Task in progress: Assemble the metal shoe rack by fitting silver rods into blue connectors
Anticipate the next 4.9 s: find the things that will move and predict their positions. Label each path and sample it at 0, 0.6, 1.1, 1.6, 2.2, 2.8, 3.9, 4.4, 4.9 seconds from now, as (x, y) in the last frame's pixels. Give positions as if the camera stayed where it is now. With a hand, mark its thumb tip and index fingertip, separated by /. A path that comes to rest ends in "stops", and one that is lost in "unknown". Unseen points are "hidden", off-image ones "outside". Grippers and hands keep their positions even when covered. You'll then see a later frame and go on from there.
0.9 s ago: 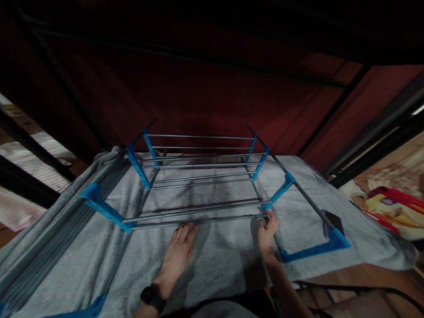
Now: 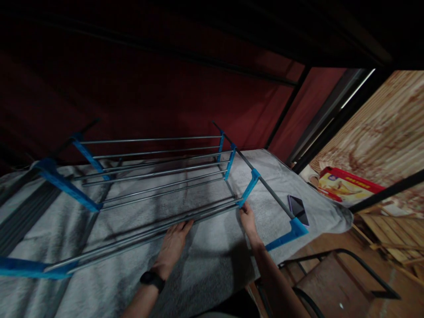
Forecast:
left hand: (180, 234)/(192, 222) (181, 233)/(193, 221) (180, 234)/(193, 222) (181, 233)/(193, 221) (180, 234)/(192, 222) (179, 239)/(192, 223) (70, 188)/(53, 178) (66, 182)/(65, 174) (69, 175)/(68, 172)
right hand: (239, 210)/(238, 204) (237, 207)/(238, 203) (238, 210)/(237, 203) (238, 211)/(236, 202) (238, 212)/(237, 203) (238, 212)/(238, 203) (136, 175)/(128, 168) unknown

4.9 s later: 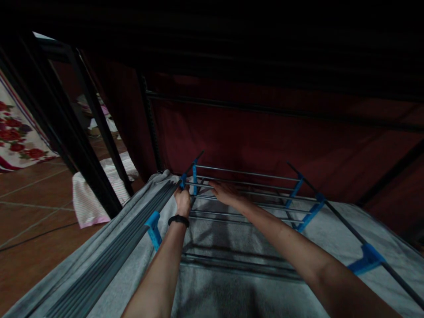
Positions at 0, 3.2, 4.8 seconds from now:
left hand: (189, 185)/(188, 182) (192, 197)/(190, 197) (192, 197)/(190, 196)
right hand: (211, 190)/(206, 185) (197, 199)/(192, 197) (193, 198)/(187, 196)

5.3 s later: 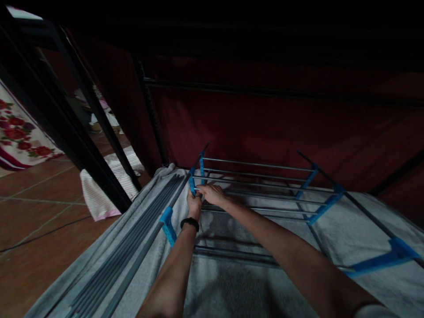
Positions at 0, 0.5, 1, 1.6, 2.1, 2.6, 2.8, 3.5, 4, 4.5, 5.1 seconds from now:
left hand: (199, 192)/(197, 189) (198, 206)/(198, 202) (198, 209)/(199, 206) (199, 209)/(198, 206) (200, 206)/(200, 203) (200, 207)/(199, 205) (200, 207)/(199, 205) (197, 208)/(199, 205) (198, 207)/(199, 203) (197, 192)/(193, 180) (195, 180)/(194, 173)
right hand: (200, 191)/(195, 188) (217, 209)/(211, 204) (213, 207)/(210, 208) (211, 205)/(208, 206) (211, 202)/(207, 202) (211, 203)/(208, 206) (211, 203)/(208, 205) (211, 202)/(208, 203) (211, 205)/(206, 198) (212, 192)/(207, 185) (211, 181)/(205, 179)

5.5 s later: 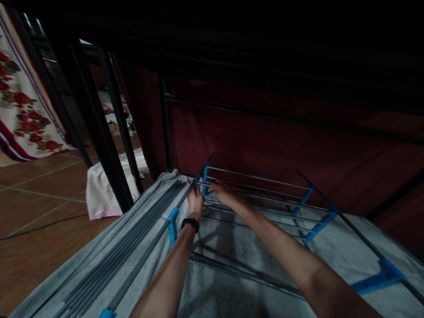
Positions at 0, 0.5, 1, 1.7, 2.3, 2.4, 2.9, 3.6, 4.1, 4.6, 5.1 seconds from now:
left hand: (198, 186)/(197, 179) (198, 186)/(198, 181) (197, 196)/(195, 187) (195, 200)/(197, 191) (197, 200)/(198, 191) (196, 199)/(198, 191) (196, 199)/(197, 192) (197, 198)/(198, 192) (197, 209)/(193, 198) (198, 217)/(200, 212) unknown
right hand: (214, 189)/(208, 188) (213, 188)/(207, 188) (213, 201)/(205, 194) (218, 205)/(207, 200) (198, 199)/(196, 196) (199, 198)/(197, 196) (200, 198)/(197, 199) (201, 198)/(198, 200) (209, 209)/(202, 201) (221, 228)/(212, 219) (217, 220)/(212, 222)

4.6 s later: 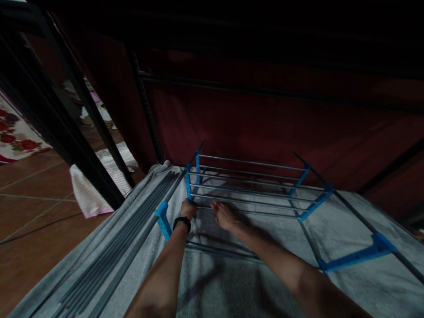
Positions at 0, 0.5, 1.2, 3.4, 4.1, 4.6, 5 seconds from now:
metal shoe rack with silver rods and blue connectors: (244, 204) (245, 204) (246, 205) (238, 201) (237, 198) (237, 198) (241, 199)
right hand: (217, 216)/(208, 208) (213, 208)/(208, 210) (212, 209)/(207, 209) (219, 211)/(215, 208) (270, 223)/(265, 216) (310, 237)/(307, 234) (312, 243)/(306, 238)

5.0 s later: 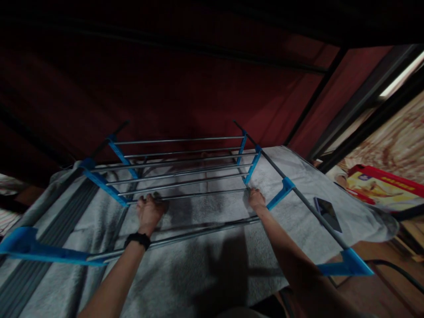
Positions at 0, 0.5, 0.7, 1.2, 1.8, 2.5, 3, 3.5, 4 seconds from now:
left hand: (166, 202)/(159, 195) (215, 197)/(219, 189) (227, 195)/(230, 190) (233, 185)/(239, 183) (233, 184)/(239, 181) (234, 184)/(239, 180) (236, 184)/(240, 181) (229, 186)/(231, 185) (231, 187)/(233, 182)
right hand: (254, 197)/(251, 194) (249, 191)/(248, 180) (248, 191)/(248, 180) (245, 185)/(247, 180) stops

